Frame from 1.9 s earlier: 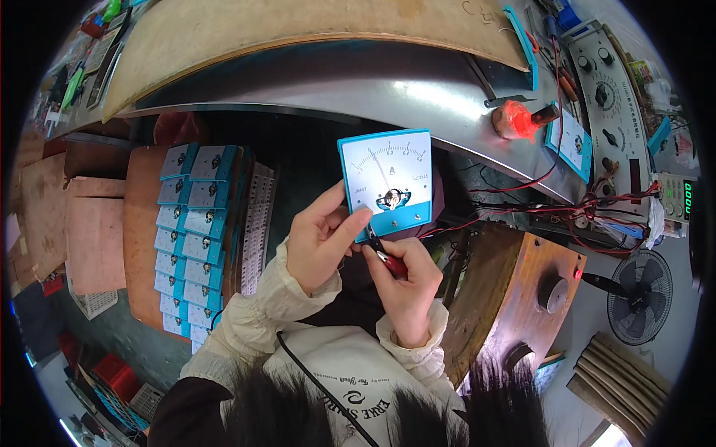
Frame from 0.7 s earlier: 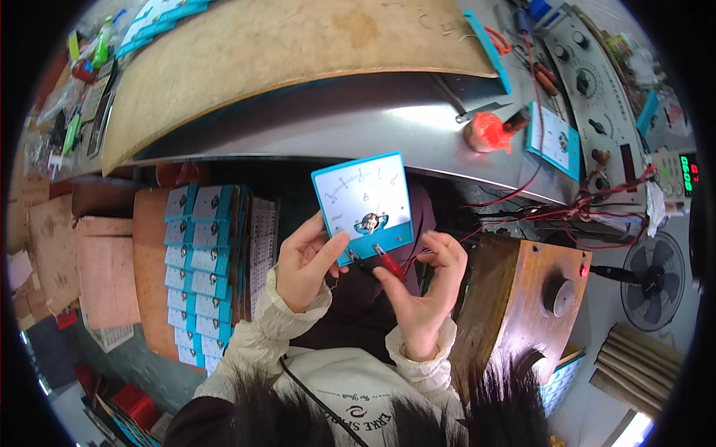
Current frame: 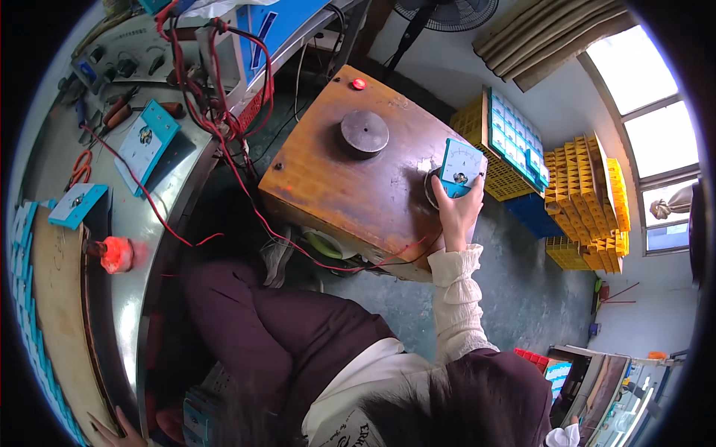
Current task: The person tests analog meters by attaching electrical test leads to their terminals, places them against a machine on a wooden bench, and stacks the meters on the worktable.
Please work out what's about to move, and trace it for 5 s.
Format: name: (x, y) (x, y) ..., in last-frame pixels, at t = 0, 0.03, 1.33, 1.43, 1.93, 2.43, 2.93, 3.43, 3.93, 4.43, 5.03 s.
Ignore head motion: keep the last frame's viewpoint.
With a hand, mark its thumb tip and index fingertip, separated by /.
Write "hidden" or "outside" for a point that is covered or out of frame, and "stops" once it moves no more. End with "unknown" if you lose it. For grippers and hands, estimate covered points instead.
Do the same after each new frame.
blue and white analog ammeter: (462, 168) (462, 167) (462, 169) (462, 168) (252, 255) (185, 375) (186, 366) (187, 350) (173, 418) outside hidden
red alligator clip test lead: hidden hidden hidden hidden hidden (232, 372) (239, 363) (239, 349) (243, 357) (229, 318) (246, 305)
black alligator clip test lead: hidden hidden hidden hidden hidden (227, 399) (230, 395) (230, 379) hidden hidden hidden
left hand: (106, 411)/(92, 422) (105, 411)/(91, 422) (104, 419)/(92, 432) (107, 424)/(97, 437) (222, 358)/(190, 345) (206, 401)/(188, 383) (204, 395)/(188, 373) (205, 379)/(188, 359) (209, 433)/(205, 429) outside outside
right hand: (434, 179)/(482, 176) (435, 179)/(482, 176) (434, 181)/(481, 175) (434, 182)/(482, 176) (263, 299)/(277, 231) (233, 380)/(227, 372) (242, 370)/(235, 361) (242, 351)/(237, 342) (239, 367)/(234, 359) (229, 331)/(228, 321) (241, 316)/(237, 309)

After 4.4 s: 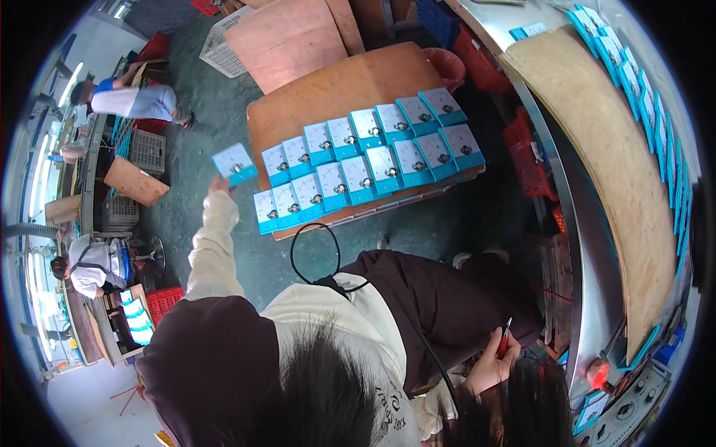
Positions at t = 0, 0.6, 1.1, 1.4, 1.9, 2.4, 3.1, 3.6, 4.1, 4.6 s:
blue and white analog ammeter: hidden hidden (598, 27) (586, 19) (583, 77) (612, 129) (574, 305) (551, 353) (553, 342) (555, 338)
blue and white analog ammeter: hidden hidden (613, 53) (607, 48) (621, 111) (642, 171) stops
blue and white analog ammeter: hidden hidden (627, 80) (623, 79) (639, 172) (651, 229) stops
red alligator clip test lead: (503, 344) (493, 354) (478, 359) (464, 378) (478, 368) (466, 386) (501, 373) (492, 377) (502, 381) (510, 362)
black alligator clip test lead: hidden hidden (483, 348) (480, 355) (476, 367) (472, 377) (508, 355) (502, 361) (504, 355) (506, 353)
left hand: (228, 177)/(221, 171) (283, 103)/(267, 92) (585, 40)/(622, 74) (583, 46)/(612, 66) (598, 126)/(625, 139) (614, 117)/(593, 113) (547, 300)/(552, 281) (528, 349)/(542, 318) (532, 335)/(543, 310) (530, 333)/(545, 304)
right hand: (498, 332)/(502, 334) (492, 343)/(497, 344) (478, 350)/(483, 353) (465, 369)/(469, 373) (479, 360)/(483, 364) (468, 376)/(473, 380) (498, 349)/(516, 357) (490, 367)/(500, 374) (498, 369)/(505, 379) (507, 357)/(511, 366)

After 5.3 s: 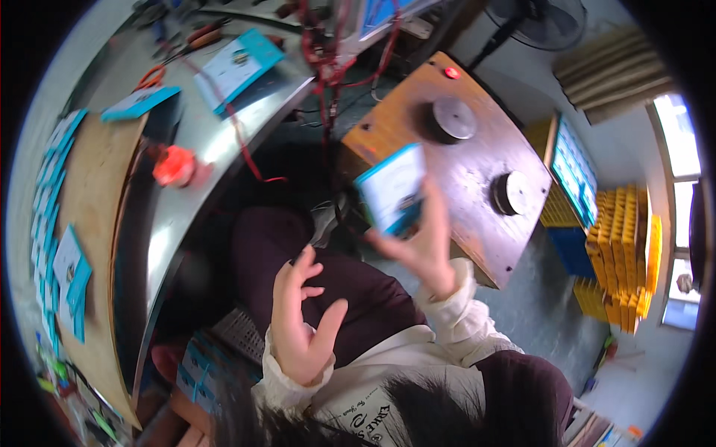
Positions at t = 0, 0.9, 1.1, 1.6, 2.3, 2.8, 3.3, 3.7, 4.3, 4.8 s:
blue and white analog ammeter: (394, 190) (528, 177) (529, 177) (527, 178) (459, 150) (235, 282) (240, 276) (244, 275) (238, 284) (247, 275)
red alligator clip test lead: hidden hidden hidden hidden hidden (265, 313) (278, 306) (281, 306) (271, 317) (280, 308)
black alligator clip test lead: hidden hidden hidden hidden hidden (254, 341) (262, 335) (267, 332) (259, 342) (267, 334)
left hand: (339, 307)/(314, 260) (359, 376)/outside (348, 377)/outside (329, 325)/(323, 315) (293, 300)/(277, 273) (227, 336)/(216, 312) (230, 328)/(224, 304) (233, 327)/(227, 302) (225, 334)/(219, 310) (231, 322)/(224, 299)
right hand: (381, 234)/(429, 178) (505, 183)/(547, 188) (504, 184)/(546, 188) (503, 186)/(544, 184) (420, 187)/(468, 157) (264, 327)/(260, 304) (278, 315)/(277, 305) (281, 314)/(280, 302) (271, 323)/(268, 311) (280, 315)/(281, 304)

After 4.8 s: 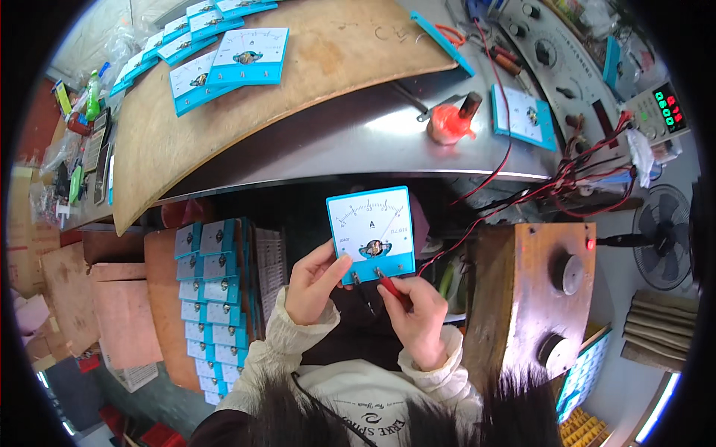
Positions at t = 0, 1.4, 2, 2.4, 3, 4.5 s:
blue and white analog ammeter: (371, 235) (164, 251) stops
blue and white analog ammeter: (197, 84) (197, 84) (201, 81) (209, 181) (335, 212) (563, 330)
red alligator clip test lead: (390, 286) (428, 270) (399, 292) (441, 286) (373, 284) hidden
black alligator clip test lead: (362, 294) hidden (386, 285) (429, 275) (353, 267) hidden
left hand: (348, 257)/(352, 234) (159, 265)/(153, 261) (187, 96)/(196, 110) (217, 223)/(204, 198) (325, 248)/(311, 204) (385, 264)/(393, 231)
right hand: (384, 290)/(396, 284) (414, 265)/(418, 260) (392, 291)/(397, 282) (424, 279)/(432, 273) (352, 282)/(360, 270) (537, 322)/(563, 343)

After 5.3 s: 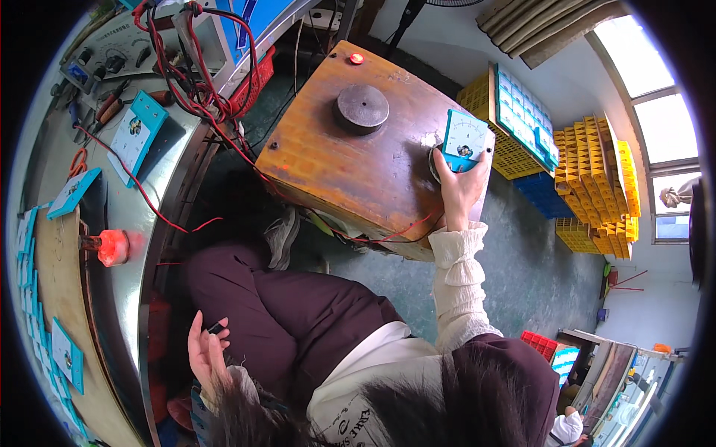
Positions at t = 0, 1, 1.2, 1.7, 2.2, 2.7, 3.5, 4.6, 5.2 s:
blue and white analog ammeter: (467, 142) (465, 138) (462, 137) (206, 320) (207, 317) (213, 314) (205, 322) (244, 279) (472, 143)
left hand: (210, 332)/(198, 310) (230, 331)/(217, 307) (235, 334)/(218, 313) (208, 375)/(189, 361) (202, 380)/(185, 360) (203, 377)/(189, 356) (201, 382)/(185, 363) (259, 331)/(240, 306) (266, 317)/(243, 288)
right hand: (438, 153)/(484, 151) (443, 154)/(482, 146) (437, 151)/(476, 135) (227, 367)/(198, 312) (237, 355)/(229, 344) (242, 357)/(235, 346) (230, 355)/(221, 346) (262, 334)/(259, 248) (449, 154)/(490, 147)

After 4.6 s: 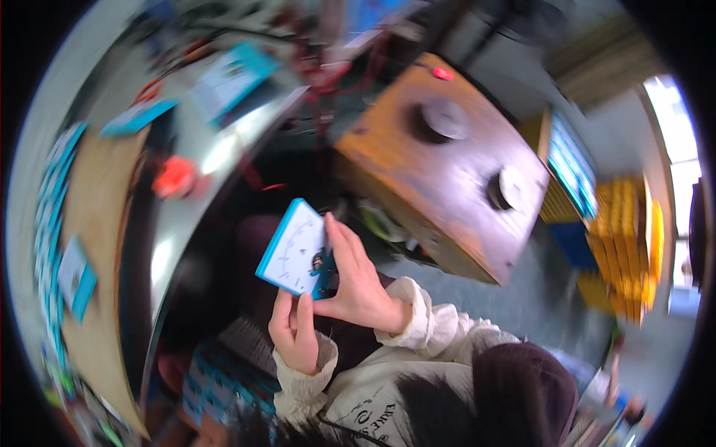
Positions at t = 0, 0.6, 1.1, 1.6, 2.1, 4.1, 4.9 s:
blue and white analog ammeter: (296, 250) (528, 174) (325, 227) (222, 303) (228, 297) (216, 435) hidden
red alligator clip test lead: hidden hidden hidden (277, 309) (285, 306) (299, 272) (271, 308)
black alligator clip test lead: hidden hidden hidden (262, 339) (266, 337) hidden (257, 313)
left hand: (307, 299)/(293, 271) (314, 289)/(299, 256) (310, 297)/(291, 270) (231, 332)/(209, 311) (235, 328)/(212, 304) (227, 431)/(220, 433) (93, 368)/(95, 353)
right hand: (310, 302)/(334, 217) (507, 180)/(543, 181) (329, 269)/(356, 202) (278, 319)/(273, 305) (285, 315)/(281, 301) (292, 284)/(289, 274) (265, 315)/(256, 308)

